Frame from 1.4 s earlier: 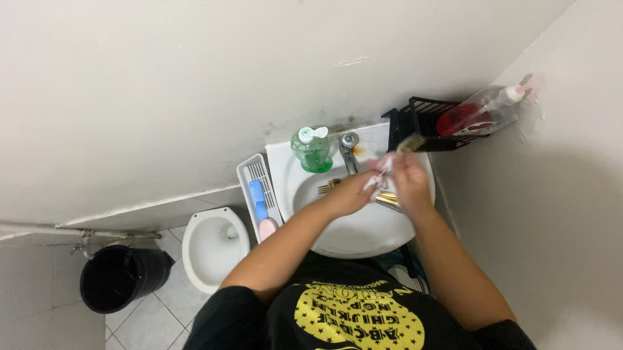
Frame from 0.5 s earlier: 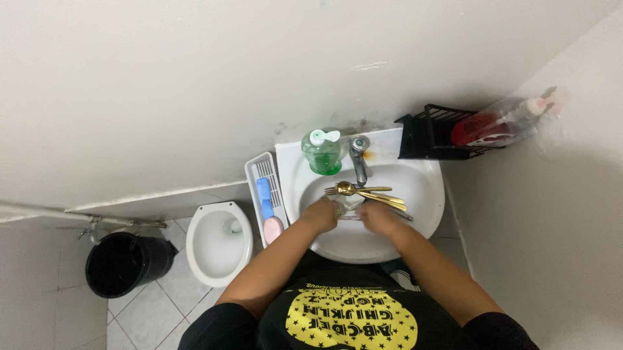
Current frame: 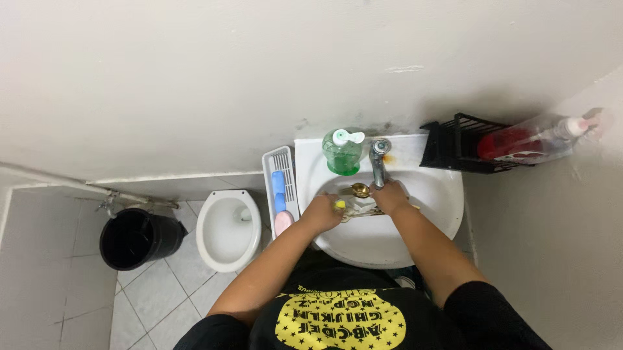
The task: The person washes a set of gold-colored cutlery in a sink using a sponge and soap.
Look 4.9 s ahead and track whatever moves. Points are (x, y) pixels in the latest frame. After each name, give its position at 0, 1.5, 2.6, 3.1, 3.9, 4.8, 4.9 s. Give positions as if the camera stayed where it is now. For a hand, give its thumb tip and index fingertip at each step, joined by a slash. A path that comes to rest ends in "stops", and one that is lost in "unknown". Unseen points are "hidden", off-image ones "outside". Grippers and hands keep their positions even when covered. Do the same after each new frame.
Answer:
yellow soapy sponge: (340, 205) (377, 214) (405, 191) (404, 206) (390, 183) (346, 206) (342, 204)
gold fork: (368, 191) (399, 216) (414, 199) (436, 199) (410, 188) (370, 216) (362, 213)
left hand: (342, 211)/(338, 196) (370, 197)/(385, 198) (406, 193)/(421, 183) (411, 207)/(413, 213) (381, 168)/(398, 165) (346, 215)/(348, 209) (344, 208)/(342, 197)
right hand: (374, 194)/(376, 192) (391, 226)/(385, 226) (399, 214)/(393, 210) (459, 181)/(450, 175) (418, 191)/(415, 190) (380, 217)/(377, 220) (379, 202)/(377, 203)

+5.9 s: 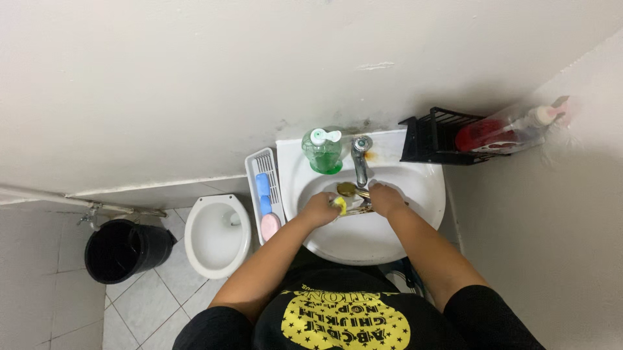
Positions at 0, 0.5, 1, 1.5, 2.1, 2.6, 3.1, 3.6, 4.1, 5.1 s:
yellow soapy sponge: (340, 205) (349, 196) (350, 196) (366, 204) (374, 174) (390, 168) (388, 200) (392, 199) (356, 193) (344, 202)
gold spoon: (365, 195) (367, 205) (368, 210) (381, 204) (384, 203) (390, 177) (426, 192) (440, 175) (365, 206) (366, 203)
left hand: (339, 209)/(337, 198) (350, 201)/(343, 193) (351, 203)/(346, 194) (364, 190)/(376, 188) (389, 173)/(386, 173) (394, 172)/(398, 165) (397, 203)/(393, 204) (397, 207)/(400, 202) (352, 171)/(363, 180) (343, 214)/(340, 209)
right hand: (377, 196)/(374, 191) (379, 216)/(376, 220) (377, 223)/(373, 221) (393, 217)/(386, 214) (393, 216)/(388, 226) (390, 191)/(382, 189) (453, 173)/(441, 171) (428, 180)/(428, 170) (367, 212)/(363, 218) (382, 186)/(378, 184)

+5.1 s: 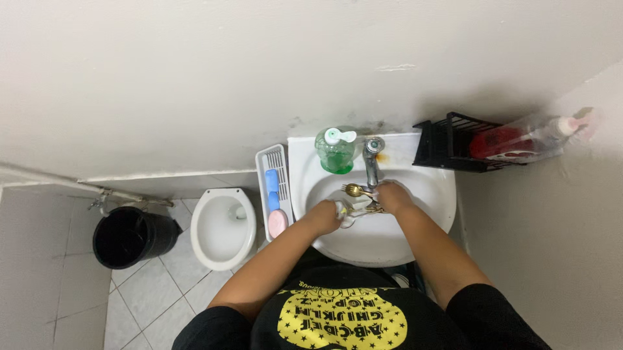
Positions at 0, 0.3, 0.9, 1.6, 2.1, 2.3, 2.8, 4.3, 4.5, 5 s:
yellow soapy sponge: (342, 210) (342, 207) (363, 211) (372, 195) (373, 178) (389, 185) (380, 206) (340, 193) (331, 196) (325, 208)
gold fork: (369, 191) (372, 190) (384, 227) (400, 240) (433, 220) (405, 224) (422, 214) (359, 215) (364, 223) (356, 218)
gold spoon: (370, 194) (370, 194) (370, 194) (370, 194) (370, 194) (370, 194) (370, 194) (370, 194) (370, 194) (367, 209)
left hand: (340, 221)/(337, 216) (339, 216)/(337, 208) (365, 214)/(362, 207) (372, 182)/(377, 190) (374, 176)/(380, 172) (397, 193)/(403, 181) (389, 215)/(392, 222) (346, 183)/(348, 197) (341, 196)/(337, 198) (333, 217)/(331, 210)
right hand: (382, 196)/(378, 194) (388, 197)/(384, 194) (381, 236)/(378, 230) (389, 232)/(380, 232) (414, 220)/(408, 219) (391, 217)/(383, 212) (428, 189)/(422, 184) (360, 219)/(361, 229) (369, 233)/(371, 235) (377, 211)/(378, 210)

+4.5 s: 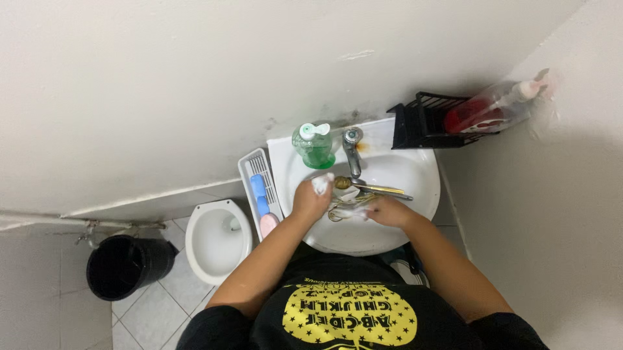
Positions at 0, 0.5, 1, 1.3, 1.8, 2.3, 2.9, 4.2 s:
yellow soapy sponge: (322, 184) (318, 197) (330, 197) (349, 196) (349, 198) (365, 183) (368, 169) (378, 159)
gold spoon: (370, 187) (358, 187) (359, 189) (362, 199) (370, 209) (381, 200) (390, 199) (391, 171)
left hand: (332, 182)/(328, 185) (328, 203)/(324, 198) (329, 199)/(326, 189) (350, 202)/(343, 191) (349, 198)/(344, 189) (360, 163)/(374, 169) (381, 151)/(386, 167) (391, 159)/(397, 147)
right hand: (366, 214)/(368, 216) (371, 192)/(371, 190) (385, 198)/(383, 199) (376, 214)/(370, 209) (385, 224)/(380, 215) (382, 211)/(374, 212) (391, 213)/(389, 223) (394, 188)/(385, 185)

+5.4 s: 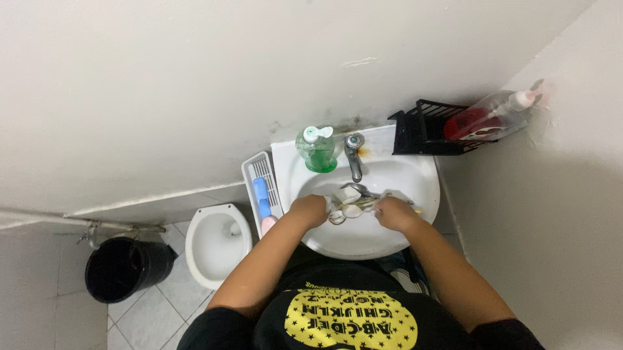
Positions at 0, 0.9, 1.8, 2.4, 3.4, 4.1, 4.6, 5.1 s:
yellow soapy sponge: (327, 205) (335, 210) (358, 206) (357, 216) (349, 207) stops
small white square dish: (348, 195) (349, 197) (365, 207) (362, 210) (364, 213) (355, 224) stops
left hand: (324, 213)/(321, 211) (338, 218)/(334, 215) (359, 220)/(357, 211) (355, 222)/(353, 214) (357, 214)/(356, 210) (357, 222)/(362, 219) (354, 224)/(351, 218) (354, 218)/(353, 216)
right hand: (379, 214)/(379, 217) (356, 198)/(357, 200) (369, 203)/(367, 194) (366, 209)/(363, 202) (363, 210)/(361, 205) (353, 214)/(352, 201) (353, 217)/(350, 218) (358, 211)/(362, 204)

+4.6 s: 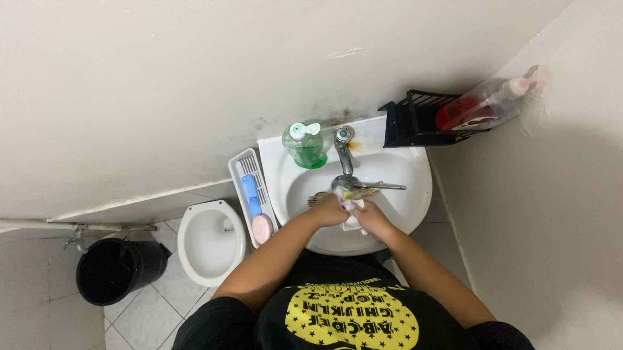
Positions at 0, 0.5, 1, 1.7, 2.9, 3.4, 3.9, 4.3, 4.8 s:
yellow soapy sponge: (346, 198) (346, 199) (329, 194) (333, 183) (321, 197) (342, 165) (358, 162) (369, 173) (386, 180)
small white square dish: (353, 216) (352, 212) (336, 204) hidden hidden hidden (328, 201) stops
silver ladle: (370, 185) (370, 185) (367, 186) (363, 194) (352, 204) (352, 202) (371, 176) (379, 184) (399, 183)
left hand: (350, 214)/(347, 208) (351, 209)/(349, 206) (333, 208)/(325, 203) (340, 196)/(338, 189) (326, 191)/(332, 198) (355, 163)/(362, 163) (361, 169)/(363, 148) (381, 173)/(383, 173) (398, 193)/(397, 178)
right hand: (350, 207)/(347, 208) (354, 201)/(357, 194) (378, 189)/(378, 190) (375, 205)/(377, 207) (366, 216)/(367, 214) (360, 213)/(363, 224) (375, 177)/(359, 177) (384, 182)/(364, 177) (414, 161)/(403, 162)

